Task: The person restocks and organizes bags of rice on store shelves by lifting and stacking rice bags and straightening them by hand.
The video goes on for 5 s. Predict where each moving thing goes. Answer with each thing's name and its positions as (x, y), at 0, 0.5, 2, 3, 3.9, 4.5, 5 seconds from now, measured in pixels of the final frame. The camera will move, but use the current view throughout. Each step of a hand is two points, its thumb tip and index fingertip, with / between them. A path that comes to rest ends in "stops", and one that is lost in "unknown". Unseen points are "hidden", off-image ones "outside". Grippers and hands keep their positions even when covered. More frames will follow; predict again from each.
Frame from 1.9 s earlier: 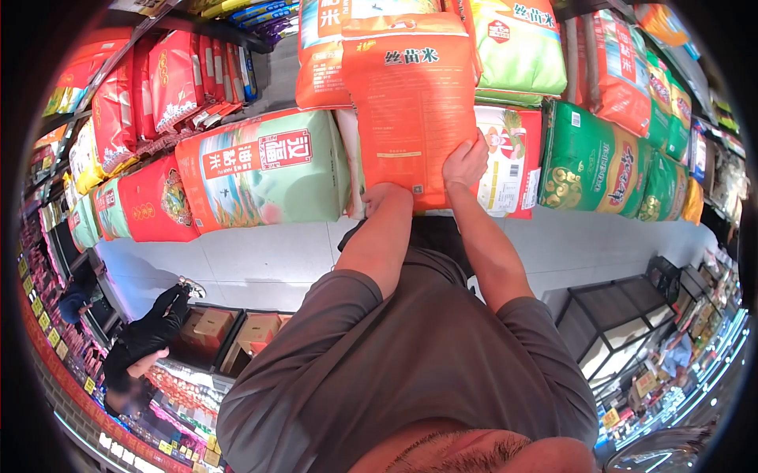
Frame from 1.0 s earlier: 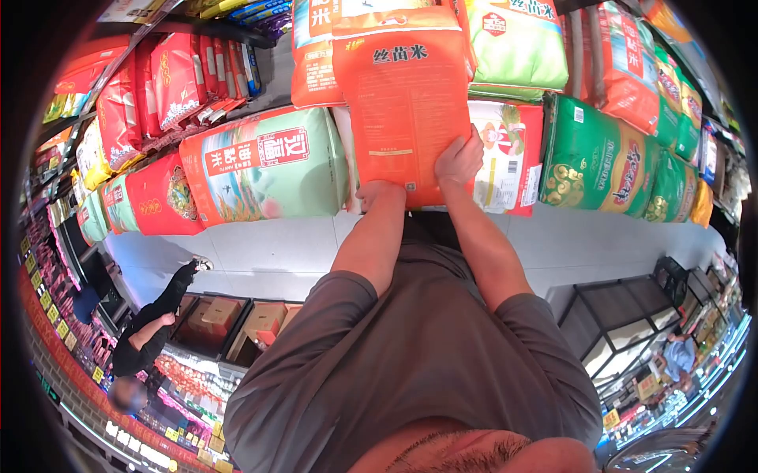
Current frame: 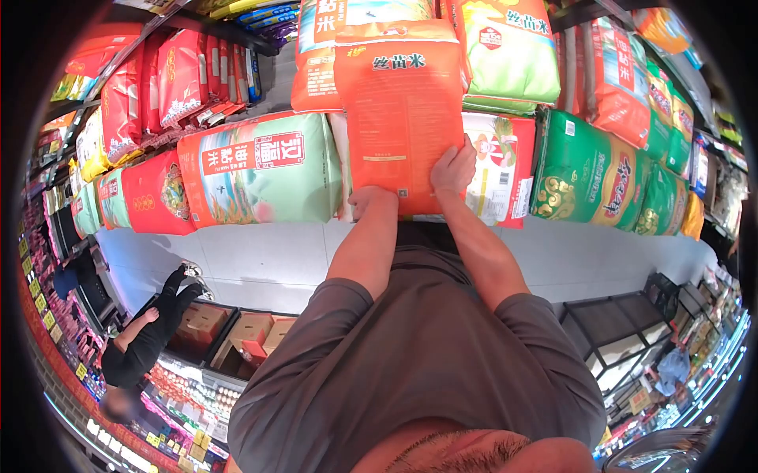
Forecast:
right hand: (451, 146)/(467, 135) (451, 147)/(467, 135) (454, 148)/(469, 137) (454, 209)/(468, 190) (458, 215)/(463, 209) (451, 208)/(458, 206) (450, 212)/(453, 212)

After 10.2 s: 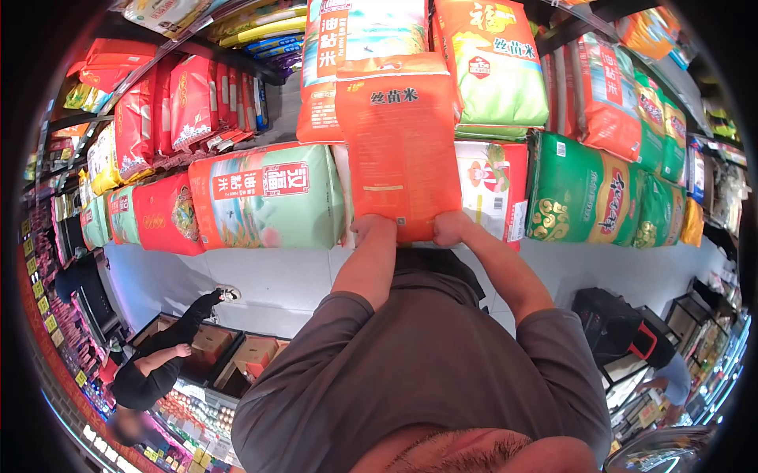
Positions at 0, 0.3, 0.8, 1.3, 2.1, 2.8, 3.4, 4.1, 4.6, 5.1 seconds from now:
orange and green rice bag: (400, 147) (401, 147) (404, 148) (403, 151) (400, 150) (401, 149) (415, 157) (489, 147) (478, 142) (493, 136)
left hand: (356, 231)/(369, 235) (357, 230)/(368, 233) (346, 216)/(341, 216) (297, 244)/(297, 243) (375, 210)/(368, 202) (364, 172)/(367, 175) (407, 155)/(401, 159) (525, 172)/(517, 169) (461, 165)/(443, 168) (484, 163)/(468, 154)
right hand: (438, 238)/(443, 237) (438, 238)/(443, 237) (429, 232)/(436, 225) (427, 241)/(435, 234) (437, 210)/(463, 190) (430, 229)/(455, 200) (447, 227)/(457, 193) (548, 179)/(534, 171) (520, 176)/(523, 156) (540, 145)/(530, 141)

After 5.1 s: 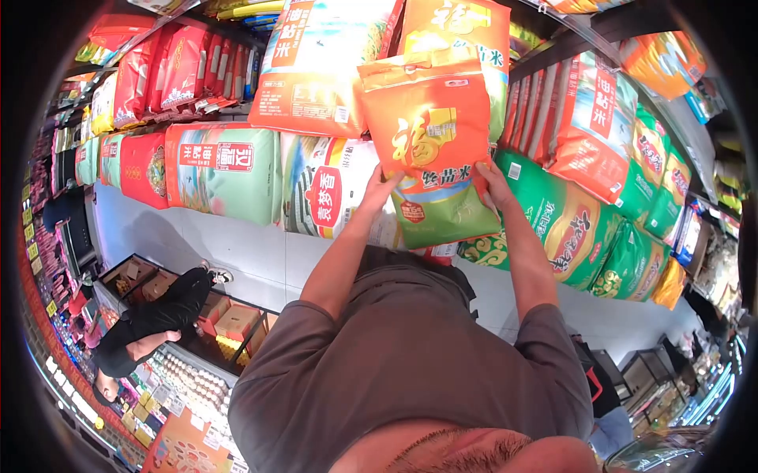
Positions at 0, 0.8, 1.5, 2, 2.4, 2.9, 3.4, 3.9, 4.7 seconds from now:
orange and green rice bag: (431, 144) (446, 144) (458, 56) stops
left hand: (405, 171)/(396, 159) (413, 154)/(408, 133) (413, 90)/(395, 87) (382, 180)/(374, 158) (362, 248)/(357, 220) (359, 242)/(356, 228) (274, 260)/(277, 255) (278, 274)/(281, 270) (270, 222)/(273, 216)
right hand: (478, 162)/(472, 156) (483, 178)/(483, 167) (491, 132)/(510, 122) (462, 191)/(474, 169) (450, 254)/(455, 231) (444, 225)/(458, 207) (430, 250)/(452, 241) (429, 254)/(449, 243) (430, 246)/(440, 242)

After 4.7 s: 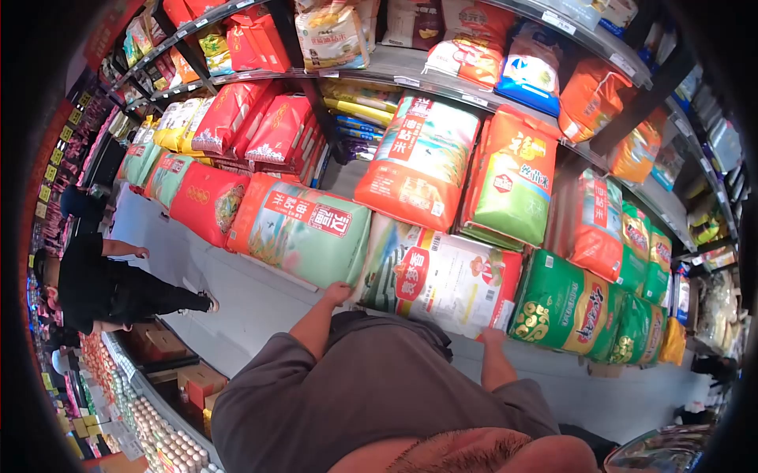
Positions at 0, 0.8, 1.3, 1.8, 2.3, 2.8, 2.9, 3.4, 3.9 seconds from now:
left hand: (348, 288)/(348, 286) (273, 292)/(271, 288) (290, 256)/(278, 246) (292, 258)/(283, 236) (295, 254)/(293, 240) (298, 266)/(296, 243) stops
right hand: (485, 329)/(491, 328) (402, 317)/(422, 312) (384, 320)/(399, 312) (382, 324)/(401, 308) (389, 314)/(405, 297) (381, 315)/(399, 300) (381, 315)/(399, 300) (377, 315)/(398, 302) (382, 311)/(391, 311)

